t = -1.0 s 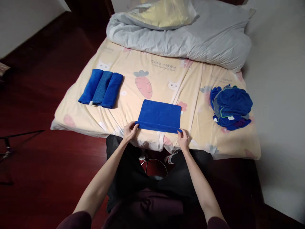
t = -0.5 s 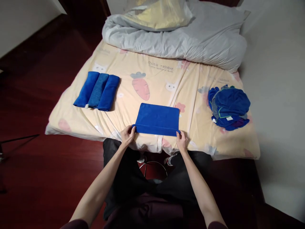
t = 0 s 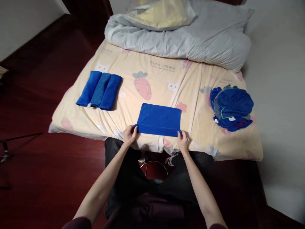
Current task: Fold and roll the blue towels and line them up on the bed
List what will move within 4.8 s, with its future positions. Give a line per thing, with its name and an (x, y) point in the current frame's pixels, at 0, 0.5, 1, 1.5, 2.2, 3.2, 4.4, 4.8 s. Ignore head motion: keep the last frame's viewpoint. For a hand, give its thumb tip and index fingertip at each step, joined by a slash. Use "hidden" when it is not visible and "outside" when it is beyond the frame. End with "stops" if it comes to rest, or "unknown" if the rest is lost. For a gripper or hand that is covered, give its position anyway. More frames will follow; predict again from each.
left hand: (137, 127)/(137, 127) (138, 126)/(137, 126) (137, 127)/(139, 127) (142, 131)/(142, 124) (137, 128)/(140, 125) stops

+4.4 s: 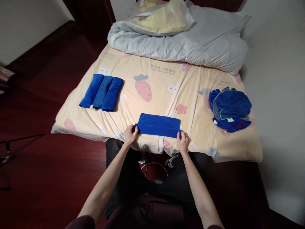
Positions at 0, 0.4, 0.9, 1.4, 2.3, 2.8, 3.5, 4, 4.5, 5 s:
plain blue towel: (159, 126) (159, 125) (159, 125) (159, 126) (159, 128) (159, 130) (159, 130) (159, 130) (160, 129) (166, 119)
left hand: (137, 126)/(136, 129) (138, 127)/(137, 125) (138, 127)/(141, 125) (141, 131)/(142, 123) (137, 126)/(137, 126) (138, 125)/(137, 124) (138, 125)/(138, 123) (144, 131)/(143, 134) (144, 121)/(143, 123) (164, 125)/(160, 118)
right hand: (179, 133)/(178, 136) (179, 133)/(179, 130) (178, 134)/(174, 130) (174, 136)/(175, 128) (179, 132)/(178, 132) (180, 131)/(180, 130) (180, 131)/(178, 130) (179, 131)/(178, 130) (177, 133)/(179, 125) (160, 123)/(168, 111)

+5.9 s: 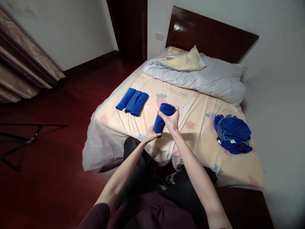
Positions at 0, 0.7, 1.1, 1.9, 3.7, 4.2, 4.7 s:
plain blue towel: (162, 118) (132, 105) (132, 107) (133, 107) (136, 107) stops
left hand: (162, 133)/(160, 127) (136, 119)/(133, 113) (136, 120)/(133, 115) (136, 120)/(132, 114) (162, 176)/(166, 175) (160, 178)/(161, 177) (161, 175)/(160, 176)
right hand: (158, 111)/(169, 105) (119, 91)/(126, 92) (119, 100)/(127, 97) (120, 102)/(128, 98) (219, 150)/(221, 148) (223, 139)/(225, 136) (228, 137)/(227, 135)

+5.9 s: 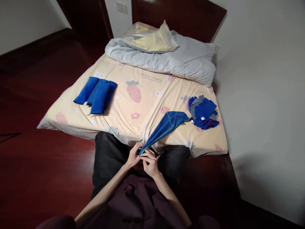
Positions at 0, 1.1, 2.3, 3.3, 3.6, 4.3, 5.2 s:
blue towel with green trim: (165, 127) (161, 130) (163, 129) (165, 128) (165, 127) (131, 112) (124, 125)
left hand: (144, 152)/(145, 147) (137, 151)/(137, 148) (139, 154)/(140, 150) (140, 150)/(146, 144) (137, 144)/(145, 143) (70, 63)/(91, 66) outside
right hand: (144, 157)/(137, 158) (168, 131)/(168, 127) (172, 131)/(170, 131) (141, 150)/(141, 150) (143, 146)/(145, 143) (156, 132)/(160, 129) (186, 135)/(188, 132)

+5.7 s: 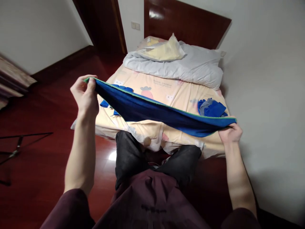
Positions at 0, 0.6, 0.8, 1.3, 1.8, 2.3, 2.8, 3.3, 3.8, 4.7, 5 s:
blue towel with green trim: (157, 113) (163, 124) (167, 120) (169, 125) (170, 113) (167, 93) (164, 114) stops
left hand: (95, 75)/(97, 77) (105, 86)/(105, 84) (104, 87)/(103, 85) (101, 99)/(100, 99) (131, 78)/(127, 78) (122, 81)/(121, 81) (131, 119)/(131, 120) (129, 125)/(131, 126) (138, 120)/(139, 119) (157, 122)/(158, 117) (151, 121)/(150, 115)
right hand: (228, 124)/(231, 122) (230, 115)/(230, 118) (234, 117)/(237, 117) (239, 126)/(240, 126) (221, 101)/(223, 103) (217, 108)/(216, 107) (194, 134)/(192, 134) (194, 138)/(191, 138) (186, 130)/(184, 129) (159, 123)/(160, 117) (168, 124)/(170, 119)

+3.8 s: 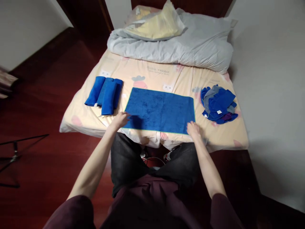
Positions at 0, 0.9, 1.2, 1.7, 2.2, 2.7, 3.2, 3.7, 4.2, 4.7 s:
left hand: (131, 119)/(133, 117) (153, 119)/(154, 113) (147, 119)/(145, 111) (134, 117)/(130, 110) (136, 116)/(131, 110) (170, 113)/(170, 107) (141, 103)/(139, 97) unknown
right hand: (187, 127)/(185, 125) (156, 120)/(156, 113) (166, 121)/(169, 114) (185, 122)/(189, 117) (185, 122)/(190, 117) (185, 122)/(190, 117) (185, 122)/(189, 116) (175, 115)/(178, 109) (167, 106)/(169, 101) (186, 108)/(189, 104)

